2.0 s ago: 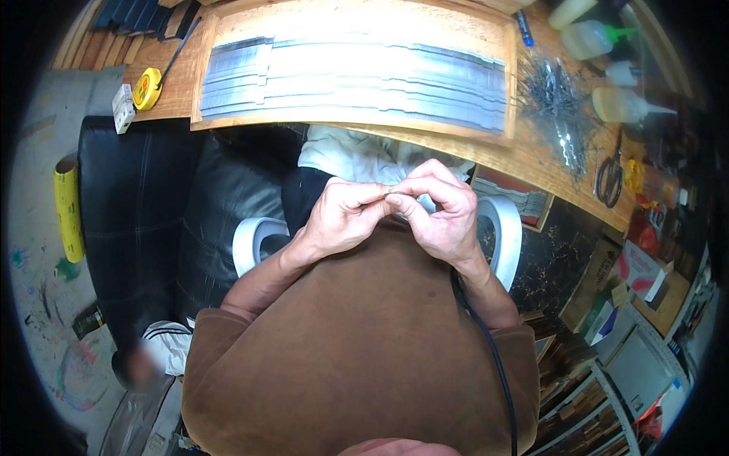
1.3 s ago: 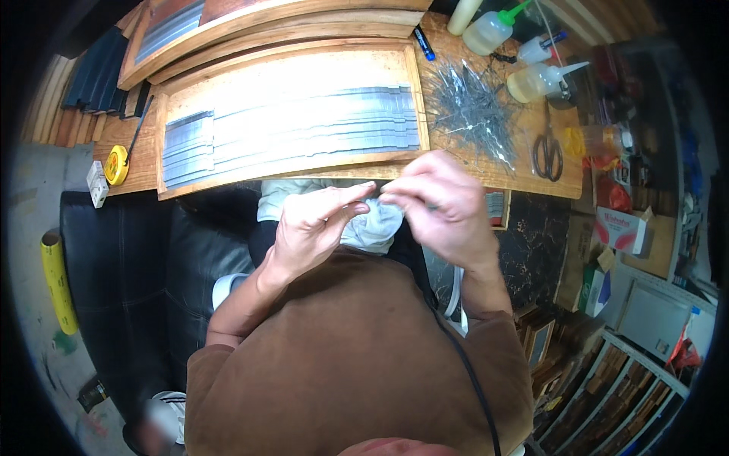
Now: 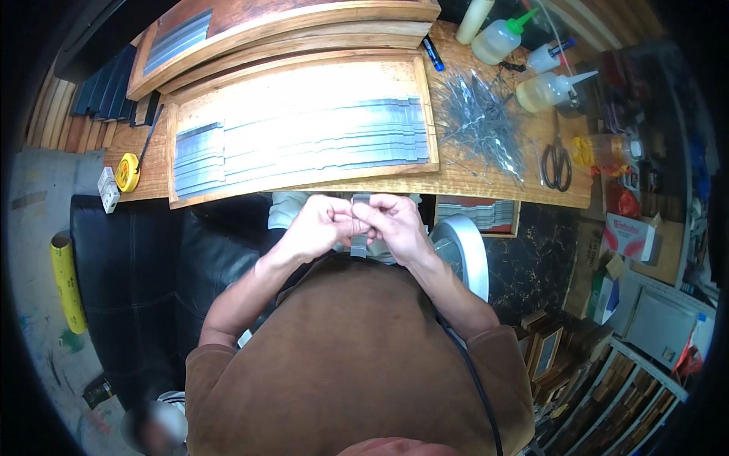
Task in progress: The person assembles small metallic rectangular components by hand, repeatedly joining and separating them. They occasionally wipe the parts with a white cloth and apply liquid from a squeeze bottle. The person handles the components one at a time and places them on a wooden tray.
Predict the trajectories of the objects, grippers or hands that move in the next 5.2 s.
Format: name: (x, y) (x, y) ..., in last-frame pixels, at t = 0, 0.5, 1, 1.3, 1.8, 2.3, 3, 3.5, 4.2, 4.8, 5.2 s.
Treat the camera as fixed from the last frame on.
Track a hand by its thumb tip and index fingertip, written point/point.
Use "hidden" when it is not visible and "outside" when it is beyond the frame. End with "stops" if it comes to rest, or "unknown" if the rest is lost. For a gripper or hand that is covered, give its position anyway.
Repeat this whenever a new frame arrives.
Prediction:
small grey metallic strip: (360, 226) (358, 196) (353, 235) (353, 206) (338, 239) (336, 247) stops
left hand: (368, 225)/(372, 225) (365, 195)/(378, 188) (361, 227)/(370, 228) (356, 226)/(362, 224) (342, 245)/(343, 237) (345, 250)/(344, 246) (349, 257)/(352, 250) (350, 256)/(347, 258) (349, 256)/(352, 251) stops
right hand: (357, 208)/(355, 218) (363, 197)/(356, 186) (357, 214)/(355, 223) (351, 212)/(346, 206) (332, 246)/(328, 234) (337, 252)/(331, 240) (338, 257)/(336, 245) (339, 257)/(339, 245) stops

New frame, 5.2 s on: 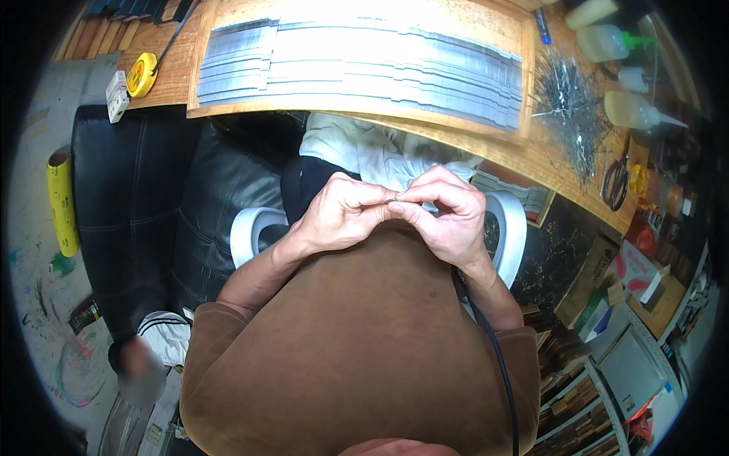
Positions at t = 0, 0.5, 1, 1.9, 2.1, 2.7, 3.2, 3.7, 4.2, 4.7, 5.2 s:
small grey metallic strip: (391, 201) (390, 199) (391, 199) (390, 189) (422, 176) (437, 164) (417, 163) (398, 193) (393, 196) stops
left hand: (400, 211)/(405, 202) (402, 211)/(407, 199) (405, 208)/(407, 196) (399, 192)/(411, 176) (428, 184)/(450, 167) (444, 170)/(448, 172) (422, 183)/(421, 187) (398, 198)/(403, 191) (397, 205)/(406, 194) (399, 211)/(404, 203) (403, 207)/(409, 192)
right hand: (394, 207)/(399, 197) (395, 203)/(399, 194) (399, 202)/(401, 193) (490, 176)/(496, 174) (544, 158)/(544, 151) (451, 168)/(455, 155) (415, 163)/(408, 157) (394, 199)/(391, 184) (395, 203)/(393, 191) (394, 208)/(396, 193) (399, 203)/(405, 191)

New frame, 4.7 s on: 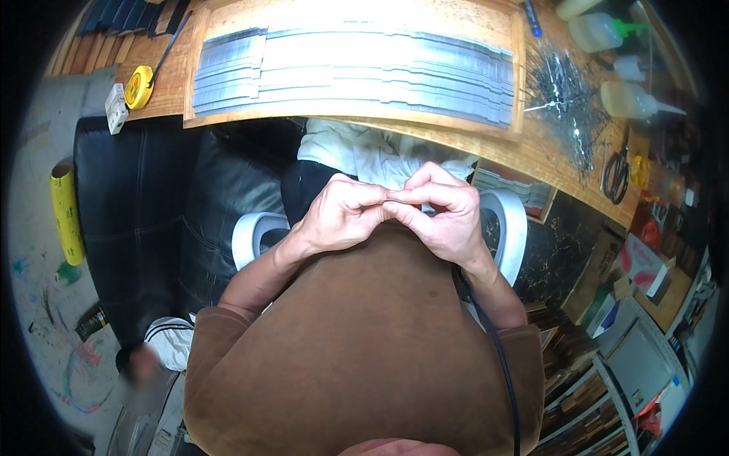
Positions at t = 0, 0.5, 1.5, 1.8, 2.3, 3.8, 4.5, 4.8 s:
small grey metallic strip: (387, 201) (387, 198) (389, 198) (388, 197) (387, 181) (357, 155) stops
left hand: (395, 212)/(400, 203) (398, 208)/(404, 192) (399, 207)/(404, 193) (398, 208)/(404, 192) (402, 192)/(411, 186) (350, 132)/(356, 133) stops
right hand: (389, 209)/(390, 195) (394, 204)/(398, 192) (399, 200)/(406, 196) (398, 199)/(405, 196) (547, 144)/(551, 143) unknown

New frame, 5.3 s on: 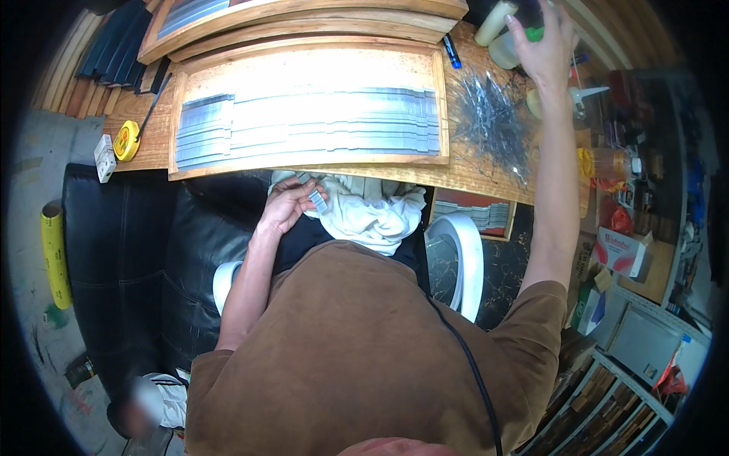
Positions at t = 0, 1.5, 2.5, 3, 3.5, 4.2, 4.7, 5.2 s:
small grey metallic strip: (318, 201) (319, 202) (318, 202) (346, 231) (356, 208) (341, 228) (329, 240) hidden
left hand: (310, 181)/(317, 180) (310, 180)/(317, 180) (309, 180)/(317, 181) (352, 223)/(357, 223) (370, 215)/(373, 210) (339, 231)/(343, 227) (334, 244)/(340, 238) (334, 245)/(342, 238)
right hand: (514, 23)/(545, 2) (520, 29)/(546, 3) (520, 26)/(544, 0) (390, 228)/(392, 213) (364, 209)/(363, 196) (336, 232)/(332, 218) (331, 243)/(326, 232) (330, 242)/(329, 233)

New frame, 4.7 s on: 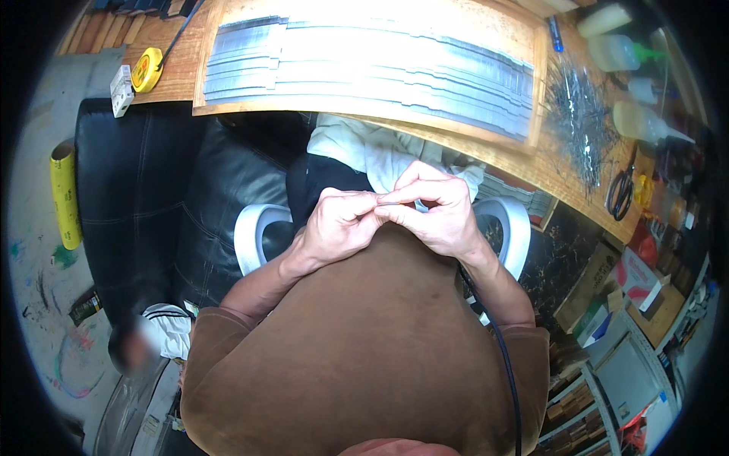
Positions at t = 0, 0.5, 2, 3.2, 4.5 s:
small grey metallic strip: (380, 205) hidden hidden (465, 160) (425, 184)
left hand: (384, 210)/(391, 204) (383, 211)/(394, 203) (386, 163)/(393, 158) (425, 176)/(429, 149) (433, 192)/(432, 186)
right hand: (383, 210)/(380, 197) (383, 210)/(384, 200) (384, 166)/(387, 150) (447, 174)/(467, 184) (411, 216)/(432, 220)

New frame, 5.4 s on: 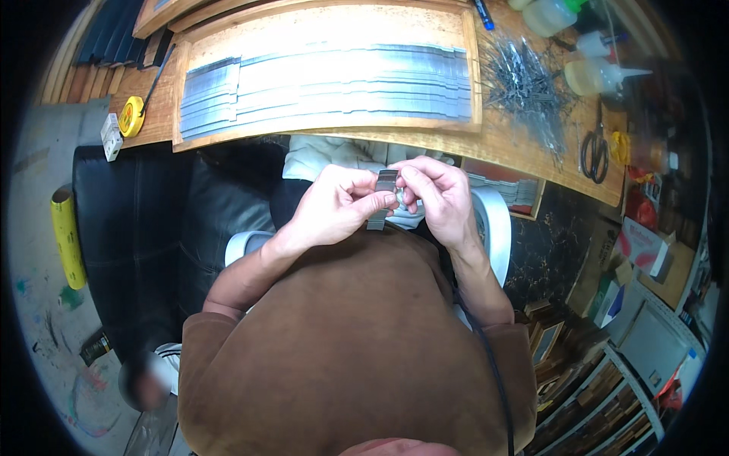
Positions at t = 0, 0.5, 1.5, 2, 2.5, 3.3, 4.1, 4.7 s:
small grey metallic strip: (383, 196) (379, 204) (374, 198) (376, 189) (376, 186) (374, 209) (377, 180) (393, 142)
left hand: (395, 195)/(391, 205) (389, 206)/(387, 214) (386, 199)/(390, 170) (381, 202)/(386, 170) (381, 198)/(387, 168) (386, 206)/(387, 207) (379, 186)/(390, 176) (393, 147)/(415, 133)
right hand: (402, 175)/(393, 170) (393, 182)/(386, 182) (398, 178)/(409, 147) (392, 182)/(400, 156) (394, 182)/(401, 158) (382, 185)/(382, 187) (384, 188)/(374, 162) (396, 145)/(393, 130)

